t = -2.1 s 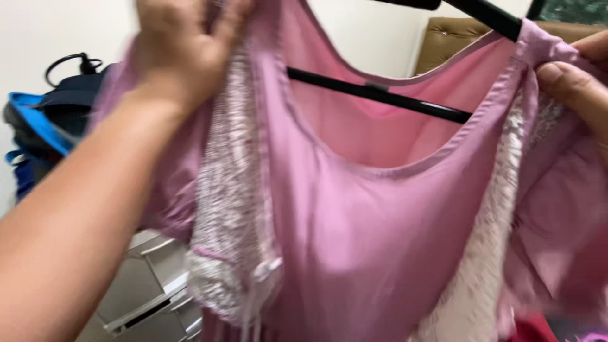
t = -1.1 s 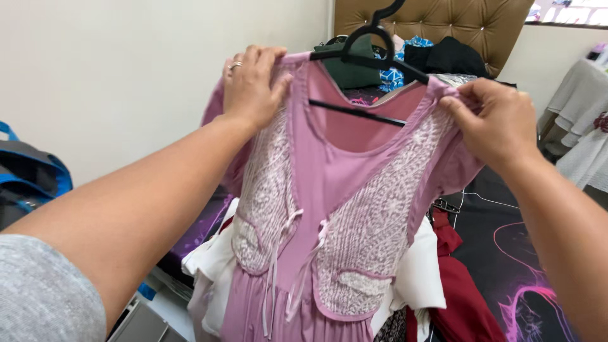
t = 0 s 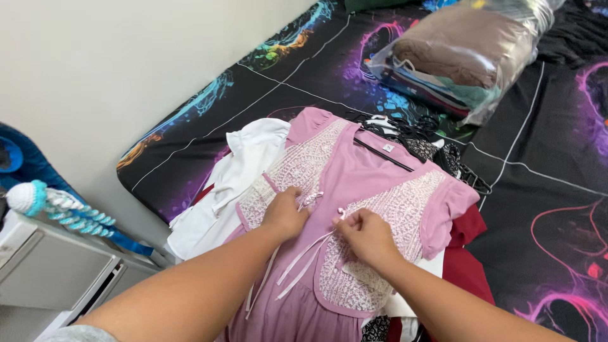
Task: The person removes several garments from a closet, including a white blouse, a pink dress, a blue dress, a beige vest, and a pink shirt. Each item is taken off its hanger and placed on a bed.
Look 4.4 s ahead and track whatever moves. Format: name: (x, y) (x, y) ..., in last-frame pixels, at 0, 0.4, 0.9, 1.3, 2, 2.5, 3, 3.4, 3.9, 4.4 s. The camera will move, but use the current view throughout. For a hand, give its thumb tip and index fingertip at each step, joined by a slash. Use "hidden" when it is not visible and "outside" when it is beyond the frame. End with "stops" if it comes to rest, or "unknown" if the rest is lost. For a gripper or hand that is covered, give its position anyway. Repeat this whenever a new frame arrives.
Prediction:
pink dress with lace vest on a hanger: (333, 214) (339, 209) (345, 218) (346, 222) (343, 220) stops
left hand: (309, 211)/(298, 194) (310, 199)/(309, 184) (315, 187)/(317, 186) (311, 183)/(314, 182) (312, 176)/(309, 178) (311, 174)/(311, 175) (311, 175)/(309, 177) (316, 169)/(318, 174) (313, 170)/(314, 172) (312, 172)/(311, 172)
right hand: (335, 219)/(348, 229) (337, 214)/(348, 205) (322, 191)/(327, 193) (318, 186)/(321, 191) (320, 179)/(321, 192) (320, 181)/(318, 191) (322, 179)/(318, 185) (323, 182)/(321, 186) (322, 179)/(319, 188) (327, 181)/(323, 191)

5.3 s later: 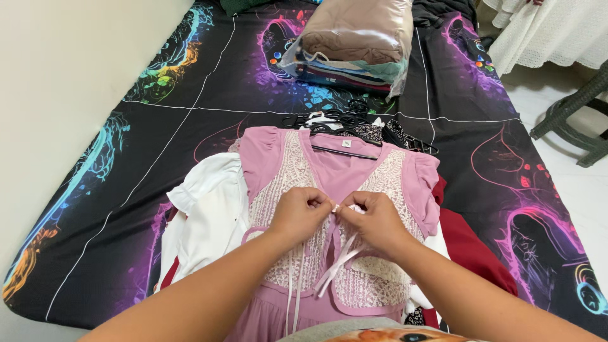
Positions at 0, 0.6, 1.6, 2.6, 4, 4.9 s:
pink dress with lace vest on a hanger: (333, 228) (332, 226) (321, 235) (321, 235) (310, 238) (347, 174)
left hand: (329, 205)/(328, 205) (328, 204)/(334, 212) (289, 291)/(301, 238) outside/(324, 312) (375, 295)/(295, 267) (399, 209)/(347, 170)
right hand: (339, 210)/(339, 217) (342, 212)/(337, 215) (355, 296)/(353, 240) (381, 315)/(366, 270) (396, 180)/(387, 193) (446, 108)/(437, 104)

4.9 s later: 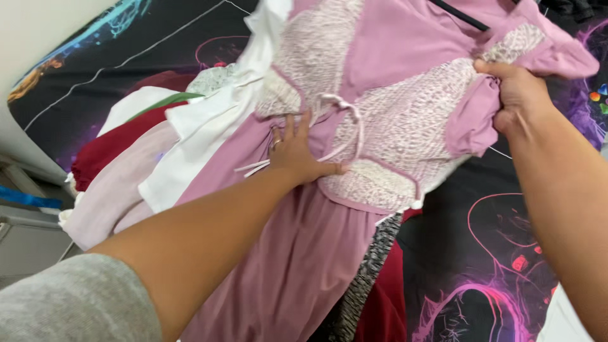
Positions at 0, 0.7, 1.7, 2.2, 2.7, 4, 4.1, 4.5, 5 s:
pink dress with lace vest on a hanger: (342, 128) (345, 153) (345, 153) (345, 153) hidden hidden hidden hidden hidden
left hand: (344, 174)/(305, 109) (294, 247)/(261, 184) outside/(166, 305) outside unknown
right hand: (476, 67)/(472, 61) (413, 146)/(495, 126) (242, 314)/(233, 255) outside unknown

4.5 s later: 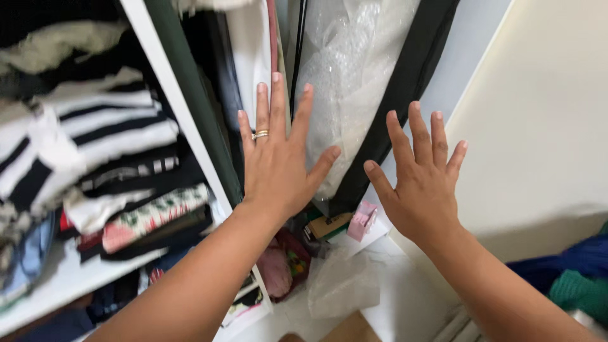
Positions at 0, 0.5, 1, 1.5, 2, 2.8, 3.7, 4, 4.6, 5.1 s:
blue long-sleeved dress on a hanger: hidden hidden hidden (292, 43) outside outside outside outside outside outside
khaki buttoned dress: hidden (262, 104) (262, 104) (262, 104) (262, 104) (371, 21) outside outside stops
left hand: (337, 152)/(307, 87) (312, 59)/outside (301, 0)/outside outside outside outside outside outside outside outside
right hand: (367, 167)/(392, 116) (332, 57)/(354, 5) (306, 3)/outside outside outside outside outside outside outside outside

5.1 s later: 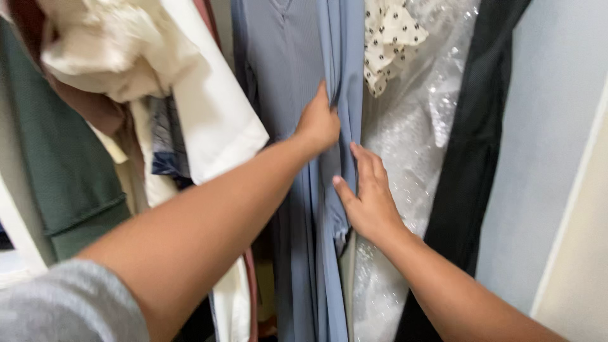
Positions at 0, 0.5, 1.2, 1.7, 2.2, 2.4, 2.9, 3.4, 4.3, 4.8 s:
blue long-sleeved dress on a hanger: (309, 143) (280, 68) outside outside outside outside outside outside outside hidden
left hand: (332, 109)/(327, 76) (303, 105)/(305, 67) (263, 82)/(278, 64) (268, 91)/(286, 74) (252, 78)/(258, 67) (250, 79)/(267, 58) (266, 68)/(252, 43) (287, 54)/(260, 6) (296, 113)/(261, 31) (372, 297)/(347, 130)
right hand: (337, 181)/(353, 144) (319, 111)/(335, 68) outside outside outside outside outside outside unknown

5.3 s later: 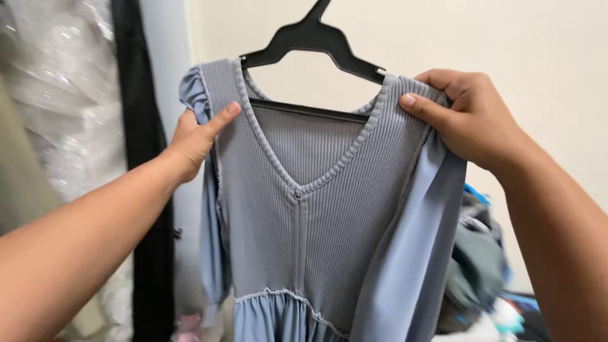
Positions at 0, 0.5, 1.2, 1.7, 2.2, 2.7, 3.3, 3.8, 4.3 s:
blue long-sleeved dress on a hanger: (313, 233) outside outside outside outside hidden outside outside hidden
left hand: (235, 109)/(221, 106) (377, 270)/(352, 238) outside outside outside outside outside unknown
right hand: (402, 100)/(399, 97) outside unknown

